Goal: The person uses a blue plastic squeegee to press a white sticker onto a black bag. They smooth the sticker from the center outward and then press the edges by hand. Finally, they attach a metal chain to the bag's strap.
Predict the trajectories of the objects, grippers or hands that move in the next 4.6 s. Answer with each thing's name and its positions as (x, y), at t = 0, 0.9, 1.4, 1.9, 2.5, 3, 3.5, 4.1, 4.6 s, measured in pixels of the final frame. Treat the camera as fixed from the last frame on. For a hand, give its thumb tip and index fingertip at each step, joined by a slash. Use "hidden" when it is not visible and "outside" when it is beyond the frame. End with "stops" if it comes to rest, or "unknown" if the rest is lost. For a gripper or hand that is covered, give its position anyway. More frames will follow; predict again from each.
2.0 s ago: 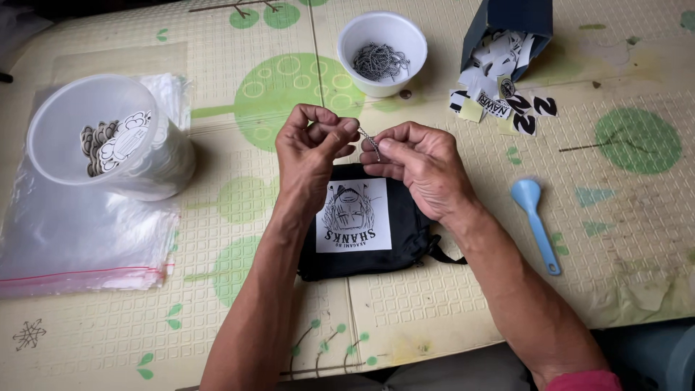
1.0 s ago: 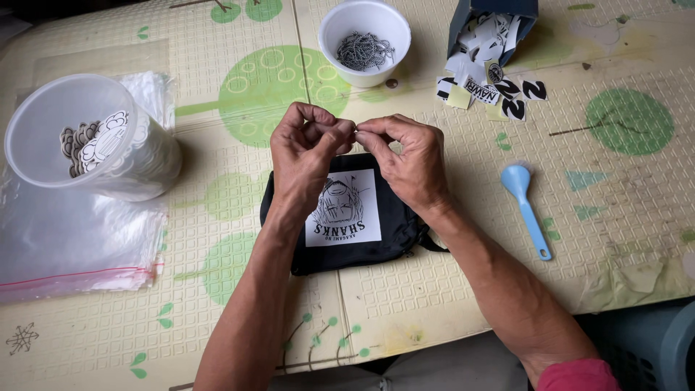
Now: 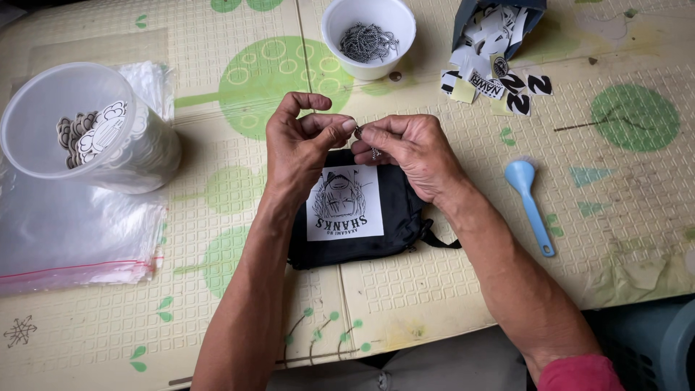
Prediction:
small metal ball chain: (367, 141) (368, 139) (363, 128) (360, 121) (394, 155) hidden hidden (420, 250) (413, 253)
left hand: (353, 122)/(327, 105) (360, 123)/(335, 114) (360, 122)/(338, 115) (360, 119)/(341, 107) (393, 144)/(375, 130) (425, 193)/(423, 177) (411, 252)/(417, 254) (402, 247)/(411, 242) (402, 251)/(412, 246)
right hand: (360, 130)/(357, 134) (344, 144)/(360, 122) (367, 125)/(363, 130) (371, 122)/(369, 122) (407, 160)/(399, 160) (458, 208)/(455, 211) (450, 233)/(448, 235) (426, 253)/(427, 255) (416, 251)/(420, 257)

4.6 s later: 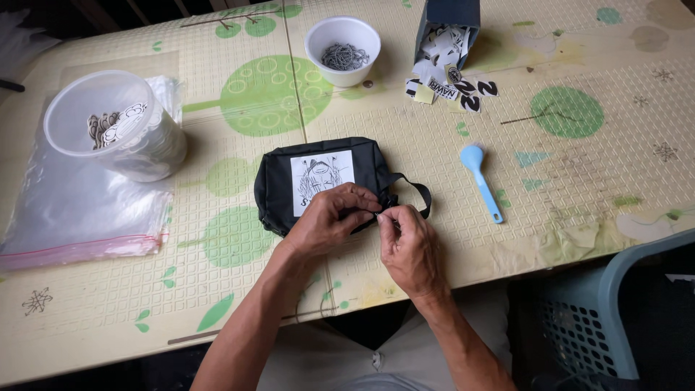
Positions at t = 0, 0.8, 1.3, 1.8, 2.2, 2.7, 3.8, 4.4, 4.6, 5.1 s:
left hand: (370, 214)/(379, 209) (372, 216)/(378, 214) (375, 214)/(378, 211) (371, 208)/(369, 210) (369, 206)/(366, 210) (366, 203)/(364, 207) (364, 201)/(361, 208) (367, 202)/(364, 210) (366, 201)/(363, 209) (368, 208)/(365, 196)
right hand: (383, 214)/(386, 220) (382, 217)/(386, 221) (382, 218)/(385, 215) (368, 224)/(376, 213) (373, 214)/(372, 214) (373, 211)/(370, 209) (390, 212)/(378, 207) (372, 210)/(371, 210) stops

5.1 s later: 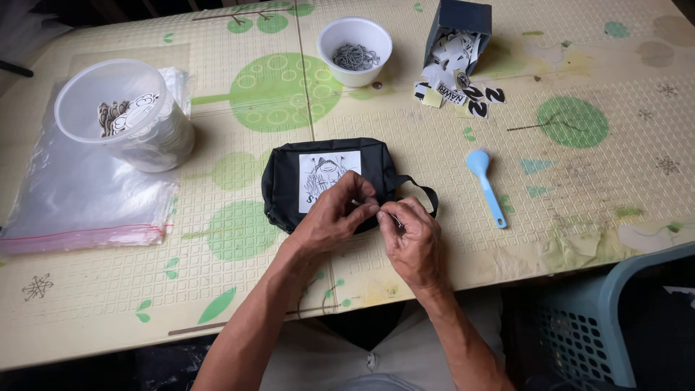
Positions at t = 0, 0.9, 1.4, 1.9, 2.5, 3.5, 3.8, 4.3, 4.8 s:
small metal ball chain: (392, 219) (388, 205) (390, 204) (390, 201) (391, 203) (392, 199) (400, 203) stops
skull-shaped paper tag: hidden hidden hidden hidden (108, 88) (345, 188) (363, 195) (368, 194) (372, 198)
left hand: (374, 208)/(371, 196) (365, 199)/(361, 187) (185, 94)/(186, 103) (158, 112)/(119, 110) (133, 104)/(117, 92) (340, 199)/(333, 200) (362, 201)/(352, 205) (366, 203)/(355, 207) (369, 209)/(359, 212)
right hand: (383, 210)/(380, 212) (379, 200)/(377, 204) (379, 200)/(378, 204) (379, 199)/(380, 201) (379, 199)/(379, 201) (379, 193)/(377, 197) (385, 194)/(383, 199) stops

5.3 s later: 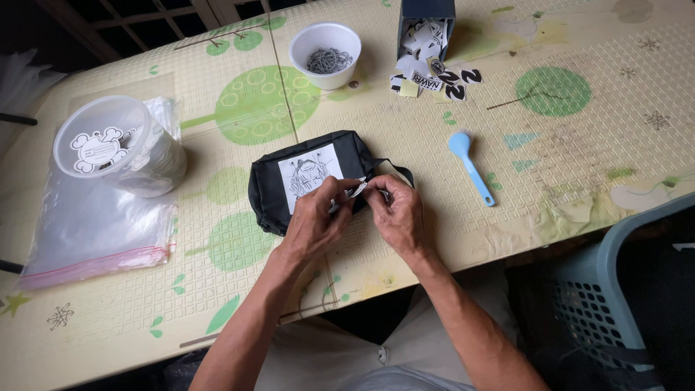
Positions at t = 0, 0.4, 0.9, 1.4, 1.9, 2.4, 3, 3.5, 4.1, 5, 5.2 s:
skull-shaped paper tag: (352, 192) (352, 194) (348, 190) (342, 183) (349, 177) hidden hidden hidden hidden (350, 185) (350, 185)
left hand: (350, 202)/(340, 205) (351, 210)/(345, 213) (359, 205)/(351, 172) (339, 182)/(340, 163) (356, 187)/(362, 185) (350, 188)/(350, 189) (354, 188)/(353, 186) (354, 188)/(353, 188) (354, 191)/(355, 188) (351, 193)/(353, 178) (350, 194)/(354, 181)

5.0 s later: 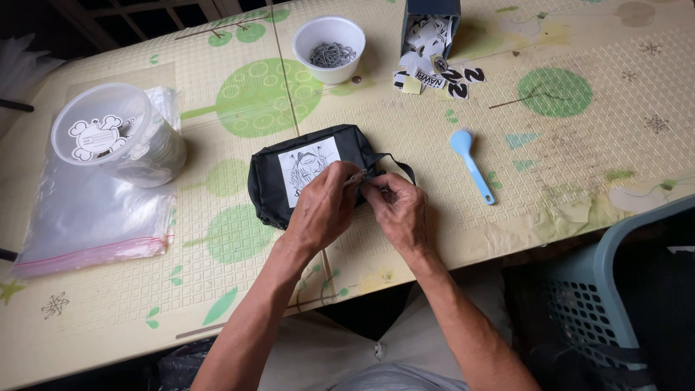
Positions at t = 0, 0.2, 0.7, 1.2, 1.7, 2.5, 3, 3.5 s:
skull-shaped paper tag: (353, 179) (353, 180) (353, 183) (354, 193) (350, 195) (359, 181) (354, 190) (356, 190)
left hand: (353, 188)/(356, 172) (353, 189)/(357, 175) (352, 192)/(357, 177) (352, 200)/(359, 190) (354, 192)/(355, 175) (356, 188)/(358, 193) (366, 201)/(361, 180) (362, 203)/(365, 190)

